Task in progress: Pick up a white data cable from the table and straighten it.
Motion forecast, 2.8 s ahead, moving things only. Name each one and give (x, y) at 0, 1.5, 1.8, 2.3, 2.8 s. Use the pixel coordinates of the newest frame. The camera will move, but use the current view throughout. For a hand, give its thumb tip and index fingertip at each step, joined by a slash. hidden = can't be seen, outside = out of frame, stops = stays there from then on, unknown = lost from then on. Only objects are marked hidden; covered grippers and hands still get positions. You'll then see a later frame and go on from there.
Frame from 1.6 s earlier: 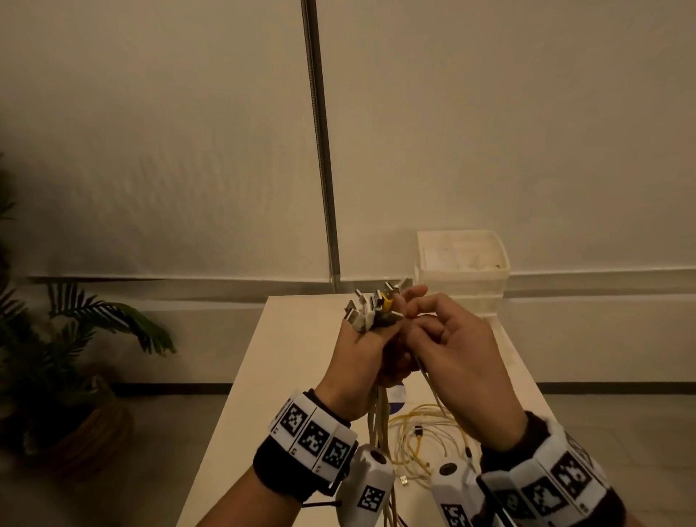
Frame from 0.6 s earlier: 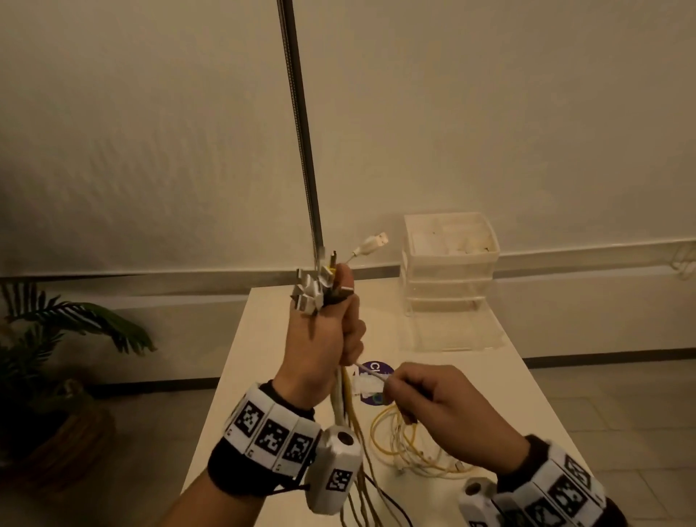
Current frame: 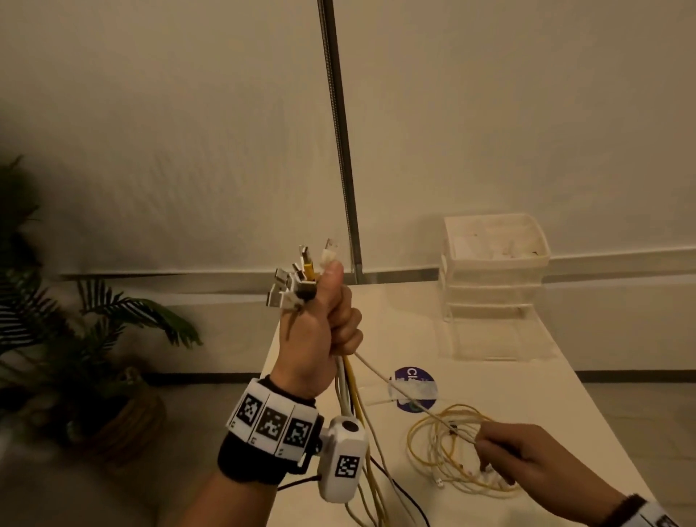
bundle of data cables: (346, 380) (349, 411) (387, 433) (307, 352) (305, 408)
white data cable: (424, 409) (452, 340) (492, 408) (447, 317) (443, 423)
left hand: (336, 266)/(325, 314) (387, 305)/(397, 300) (431, 345)/(443, 364) (311, 250)/(325, 263) (306, 295)/(311, 310)
right hand: (476, 443)/(491, 470) (470, 353)/(470, 377) (460, 346)/(452, 372) (492, 360)/(486, 379) (531, 519)/(519, 522)

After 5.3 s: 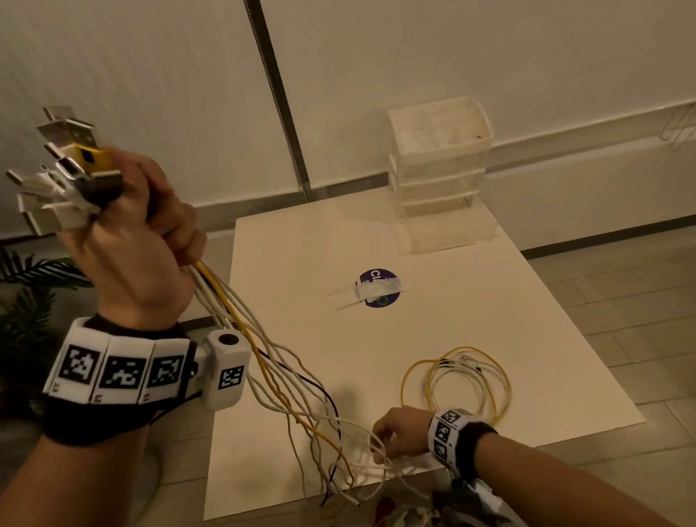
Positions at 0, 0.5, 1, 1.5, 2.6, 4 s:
bundle of data cables: (223, 304) (181, 304) (276, 332) (355, 329) (262, 285) (401, 392)
white data cable: (368, 451) (395, 387) (488, 321) (377, 269) (395, 277) (382, 236)
left hand: (134, 164)/(173, 218) (70, 164)/(103, 201) (284, 228)/(299, 253) (364, 231)/(398, 239) (220, 147)/(222, 187) (439, 270)/(478, 223)
right hand: (374, 458)/(375, 452) (437, 350)/(452, 377) (480, 285)/(457, 263) (431, 305)/(383, 260) (474, 293)/(486, 321) (463, 255)/(460, 284)

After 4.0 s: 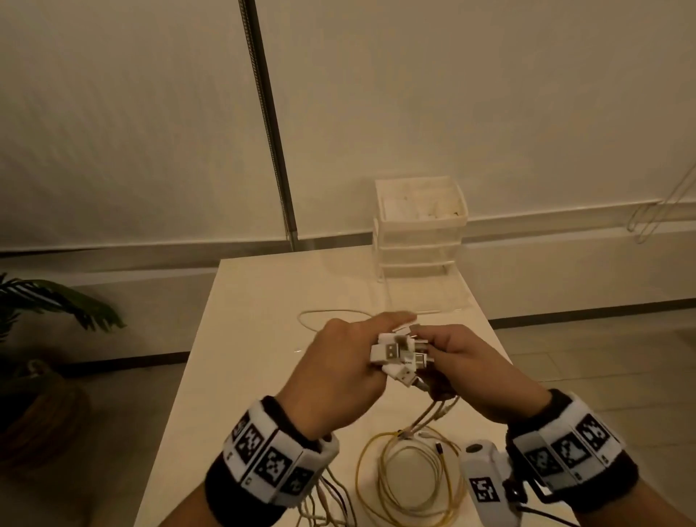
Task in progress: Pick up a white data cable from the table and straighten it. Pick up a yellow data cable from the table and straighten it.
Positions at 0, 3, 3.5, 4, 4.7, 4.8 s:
bundle of data cables: (324, 484) (263, 451) (250, 449) (239, 448) (281, 371) (290, 368)
yellow data cable: (409, 478) (409, 478) (413, 488) (407, 424) (352, 372) (311, 375)
left hand: (381, 353)/(421, 312) (259, 330)/(287, 342) unknown
right hand: (407, 339)/(403, 367) (439, 435)/(429, 422) (401, 435)/(400, 417) (390, 345)/(391, 340) (344, 255)/(320, 240) (332, 260)/(316, 249)

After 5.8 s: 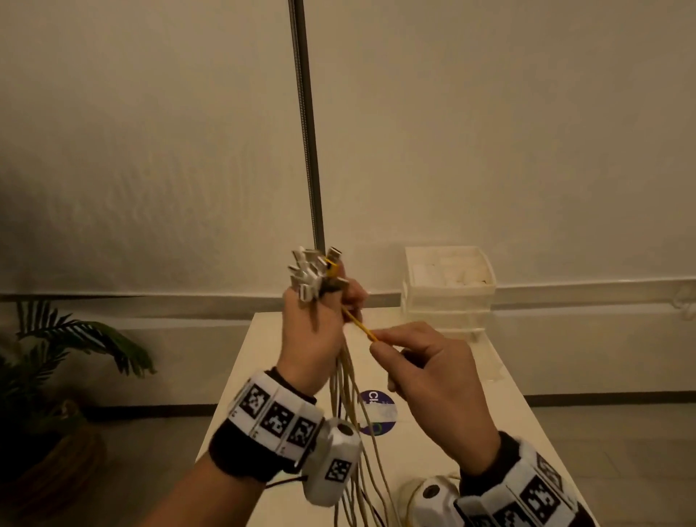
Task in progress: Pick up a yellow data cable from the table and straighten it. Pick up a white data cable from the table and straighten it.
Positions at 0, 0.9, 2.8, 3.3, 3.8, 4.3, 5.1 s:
bundle of data cables: (344, 380) (337, 410) hidden hidden hidden (295, 456) (339, 418)
yellow data cable: (365, 331) (450, 407) hidden hidden hidden (392, 484) (386, 454)
white data cable: (440, 511) (440, 511) (440, 511) (440, 511) (440, 511) (449, 510) (426, 443)
left hand: (340, 256)/(357, 286) (361, 316)/(383, 329) unknown
right hand: (377, 345)/(365, 332) (421, 329)/(414, 347) unknown

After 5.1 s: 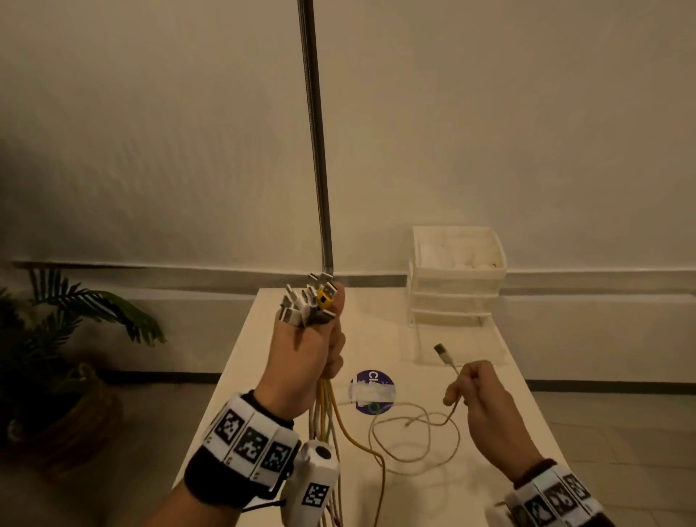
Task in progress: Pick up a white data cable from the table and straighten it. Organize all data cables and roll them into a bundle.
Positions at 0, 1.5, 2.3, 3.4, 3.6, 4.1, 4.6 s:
bundle of data cables: (324, 407) (285, 342) (347, 434) hidden hidden hidden hidden
yellow data cable: (368, 450) (323, 404) hidden hidden hidden hidden hidden
white data cable: (415, 435) (403, 395) (433, 489) hidden hidden hidden hidden
left hand: (340, 296)/(331, 329) (257, 213)/(267, 260) (428, 377)/(431, 375) unknown
right hand: (462, 380)/(457, 388) (440, 419)/(445, 444) (425, 374)/(424, 408) unknown

